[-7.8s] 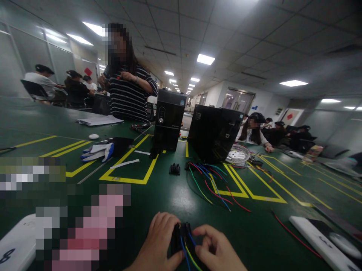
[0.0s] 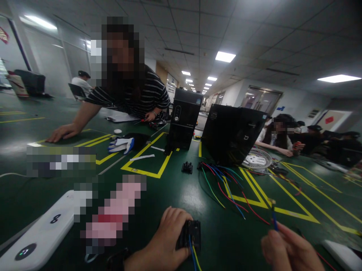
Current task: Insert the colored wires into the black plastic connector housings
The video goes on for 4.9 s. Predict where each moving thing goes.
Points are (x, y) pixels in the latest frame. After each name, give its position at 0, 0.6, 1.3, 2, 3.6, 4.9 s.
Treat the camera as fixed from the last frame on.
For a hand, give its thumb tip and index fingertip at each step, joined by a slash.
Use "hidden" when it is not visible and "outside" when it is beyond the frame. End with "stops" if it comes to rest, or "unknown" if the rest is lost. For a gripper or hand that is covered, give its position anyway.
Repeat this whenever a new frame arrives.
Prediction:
yellow-green wire: (197, 260) (198, 260) (195, 246) hidden hidden (198, 259)
blue wire: (193, 258) (194, 258) (193, 243) (193, 240) hidden (194, 259)
left hand: (187, 250)/(195, 229) (188, 248)/(194, 229) (190, 255)/(194, 225) (190, 234)/(194, 225) (194, 245)/(194, 225) (186, 247)/(192, 229)

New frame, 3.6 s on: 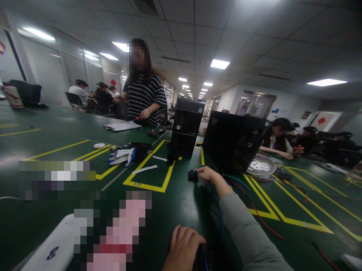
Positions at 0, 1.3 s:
black plastic connector housing: (193, 176) (202, 180)
blue wire: (219, 213) (229, 213)
left hand: (207, 270)/(205, 246) outside/(206, 253)
right hand: (197, 173)/(199, 173) outside

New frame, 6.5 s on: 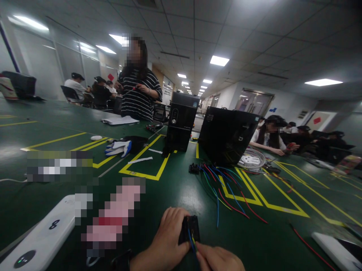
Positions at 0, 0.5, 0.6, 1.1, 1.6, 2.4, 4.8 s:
yellow-green wire: hidden (216, 226) (228, 221) (255, 191) (214, 192) (213, 189) (211, 188)
blue wire: (193, 245) (194, 257) (195, 257) (195, 254) (193, 239) (194, 237) hidden
left hand: (185, 241)/(192, 223) (187, 242)/(192, 225) (187, 242)/(192, 225) (186, 241)/(192, 224) (191, 247)/(192, 223) (195, 247)/(192, 221) (184, 236)/(188, 222)

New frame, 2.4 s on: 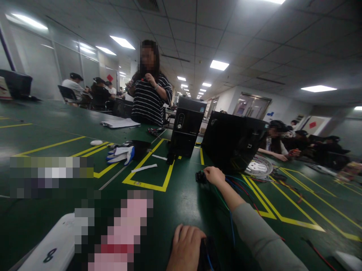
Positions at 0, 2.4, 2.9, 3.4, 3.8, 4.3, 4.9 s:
blue wire: (210, 262) hidden (221, 256) (220, 258) (219, 259) (220, 260) outside
left hand: outside/(206, 242) (200, 262)/(203, 244) (202, 264)/(205, 242) (201, 263)/(206, 241) (203, 263)/(208, 244) (204, 265)/(209, 245) (201, 267)/(209, 245)

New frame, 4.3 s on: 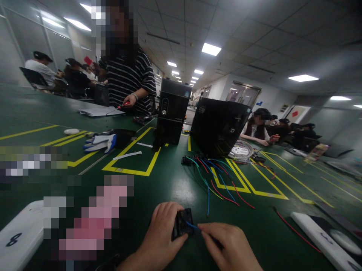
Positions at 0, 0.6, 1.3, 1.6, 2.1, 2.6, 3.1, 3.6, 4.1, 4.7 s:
blue wire: (194, 227) (187, 235) (188, 235) (196, 229) (188, 236) (197, 225) (194, 233) (200, 224) (193, 229) (189, 235)
right hand: (205, 234)/(193, 230) (198, 243)/(188, 242) (197, 245)/(189, 244) (207, 236)/(198, 236) (198, 247)/(191, 247) (209, 232)/(200, 229) (205, 245)/(197, 246) (211, 229)/(202, 228) (201, 234)/(193, 234) (199, 243)/(191, 248)

